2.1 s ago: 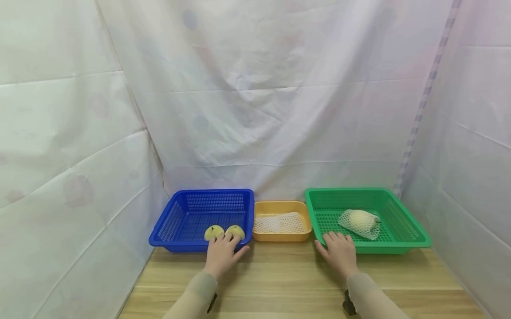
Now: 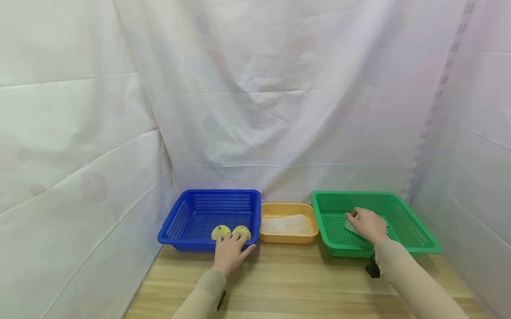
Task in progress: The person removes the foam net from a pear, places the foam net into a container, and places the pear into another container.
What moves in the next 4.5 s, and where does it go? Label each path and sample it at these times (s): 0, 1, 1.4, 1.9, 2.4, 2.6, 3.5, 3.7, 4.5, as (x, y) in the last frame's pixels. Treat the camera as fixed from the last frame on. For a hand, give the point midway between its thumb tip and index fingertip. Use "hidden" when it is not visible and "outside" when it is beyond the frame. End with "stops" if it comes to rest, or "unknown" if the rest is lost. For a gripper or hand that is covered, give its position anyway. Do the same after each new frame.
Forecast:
yellow pear: hidden (361, 220) (363, 221) (364, 222) (364, 227) (365, 228) (364, 230) stops
right hand: (349, 218) (363, 219) (365, 222) (366, 225) (368, 229) (369, 231) (367, 233) stops

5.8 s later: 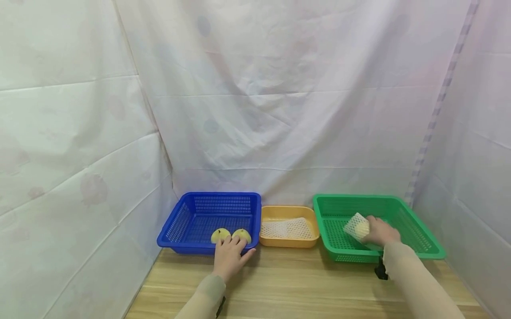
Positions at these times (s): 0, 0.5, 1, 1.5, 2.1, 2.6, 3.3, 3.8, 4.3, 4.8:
yellow pear: (364, 229) (361, 226) (358, 221) (354, 217) (347, 215) (342, 216) (335, 217) (329, 218) (323, 220) (317, 223)
white foam net: (359, 228) (355, 224) (353, 220) (348, 216) (342, 213) (336, 214) (329, 216) (324, 217) (319, 218) (313, 222)
right hand: (366, 232) (362, 229) (360, 224) (356, 218) (350, 217) (344, 217) (335, 219) (329, 220) (324, 221) (319, 224)

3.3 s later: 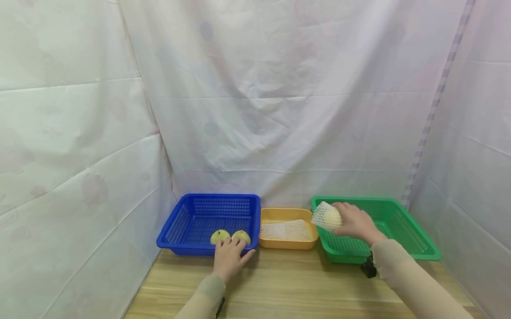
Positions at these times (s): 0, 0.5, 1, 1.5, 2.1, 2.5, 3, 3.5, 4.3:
yellow pear: (333, 218) (327, 219) (322, 221) (316, 224) (311, 227) (309, 229) (305, 231) (302, 233) (300, 239)
white foam net: (327, 217) (322, 218) (318, 219) (312, 223) (307, 225) (305, 227) (301, 230) (298, 233) (295, 239)
right hand: (333, 221) (327, 221) (322, 222) (317, 225) (311, 227) (309, 229) (306, 232) (302, 234) (300, 240)

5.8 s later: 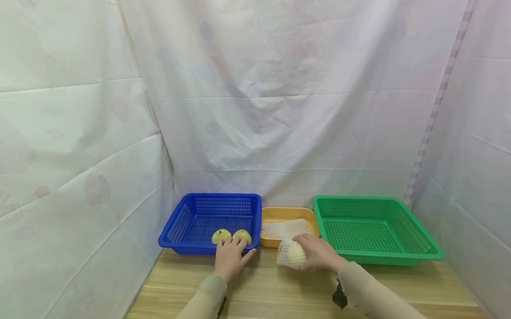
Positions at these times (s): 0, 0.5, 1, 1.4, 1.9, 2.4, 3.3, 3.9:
yellow pear: (296, 254) (293, 260) (293, 263) stops
white foam net: (291, 254) (289, 260) (288, 264) (289, 266) (288, 267) (289, 268) (289, 267) (294, 268)
left hand: (250, 252) (250, 253) (250, 252) (249, 253) (254, 249) (270, 253) (278, 262) (290, 268)
right hand: (298, 255) (292, 261) (293, 266) stops

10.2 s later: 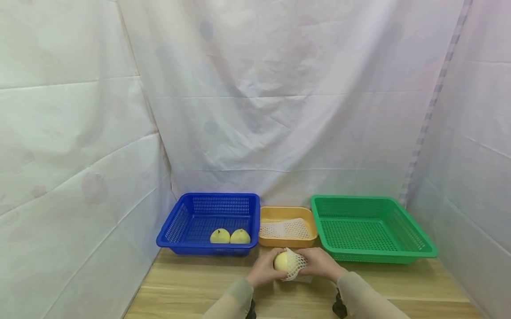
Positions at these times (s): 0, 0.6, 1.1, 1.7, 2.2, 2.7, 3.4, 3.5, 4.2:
yellow pear: (284, 262) (283, 263) (282, 263) (281, 265) (283, 264) (282, 262) (278, 264) (277, 265) (273, 268)
left hand: (288, 266) (288, 266) (287, 267) (285, 268) (286, 268) (286, 266) (279, 266) (278, 267) (273, 270)
right hand: (295, 268) (298, 267) (303, 266) (299, 266) (291, 268) (297, 267) (303, 267) (304, 268) (310, 267)

